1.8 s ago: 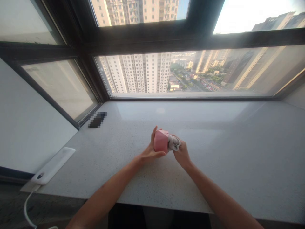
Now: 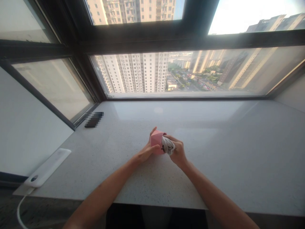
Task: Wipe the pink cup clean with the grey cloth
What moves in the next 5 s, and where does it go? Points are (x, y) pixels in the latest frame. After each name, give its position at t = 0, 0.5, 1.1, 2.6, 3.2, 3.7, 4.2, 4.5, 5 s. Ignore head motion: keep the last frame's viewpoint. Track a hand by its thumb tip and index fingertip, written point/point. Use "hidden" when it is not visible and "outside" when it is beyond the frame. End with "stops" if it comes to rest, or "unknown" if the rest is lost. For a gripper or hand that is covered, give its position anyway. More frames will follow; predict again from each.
pink cup: (157, 141) (157, 141) (158, 140) (161, 151) (161, 151) (161, 147) (161, 143) (158, 145) (156, 142)
grey cloth: (168, 146) (163, 146) (180, 127) (158, 142) (159, 141) (165, 135) (169, 133) (162, 139) (155, 136)
right hand: (163, 145)/(160, 147) (163, 147)/(159, 147) (192, 124)/(186, 123) (161, 147)/(151, 139) (160, 144)/(154, 137) (168, 136)/(159, 134) (172, 133)/(164, 131) (160, 142)/(156, 134) (152, 150)/(146, 138)

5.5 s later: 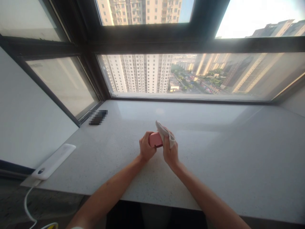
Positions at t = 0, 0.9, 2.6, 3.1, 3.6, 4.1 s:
grey cloth: (166, 134) (163, 135) (161, 135) (168, 135) (170, 136) (162, 139)
left hand: (157, 143)/(155, 137) (157, 143)/(156, 137) (161, 140)/(158, 137) (160, 140)/(155, 138) (160, 139)/(156, 137) (159, 141)/(161, 134)
right hand: (167, 139)/(163, 127) (164, 138)/(159, 129) (154, 144)/(150, 132) (172, 135)/(162, 132) (173, 138)/(164, 132) (153, 147)/(154, 131)

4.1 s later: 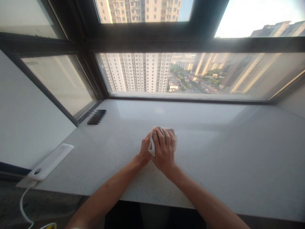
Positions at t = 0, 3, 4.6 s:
right hand: (152, 147)/(153, 130) (157, 149)/(154, 136) (156, 149)/(153, 135)

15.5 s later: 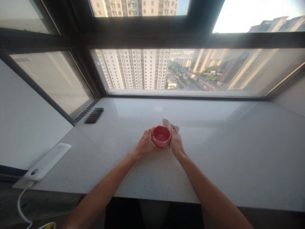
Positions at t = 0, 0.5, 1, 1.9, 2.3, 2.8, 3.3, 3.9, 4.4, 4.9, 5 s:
grey cloth: (170, 128) (183, 131) (183, 131) (165, 167) (158, 183) (142, 163) (142, 162) (140, 167) (143, 175) (152, 175) (156, 174)
left hand: (164, 149)/(158, 126) (160, 145)/(156, 126) (161, 145)/(155, 126) (147, 178)/(153, 178) (132, 176)/(134, 186) (124, 158)/(129, 155) (120, 162)/(123, 159) (115, 185)/(118, 175) (124, 210)/(127, 198) (142, 172)/(142, 172) (153, 159)/(152, 159)
right hand: (172, 126)/(167, 132) (193, 127)/(185, 127) (196, 125)/(185, 124) (174, 181)/(173, 170) (178, 215)/(164, 216) (166, 173)/(163, 167) (168, 168)/(165, 167) (166, 185)/(159, 177) (128, 205)/(123, 196) (162, 187)/(163, 196) (168, 177)/(171, 187)

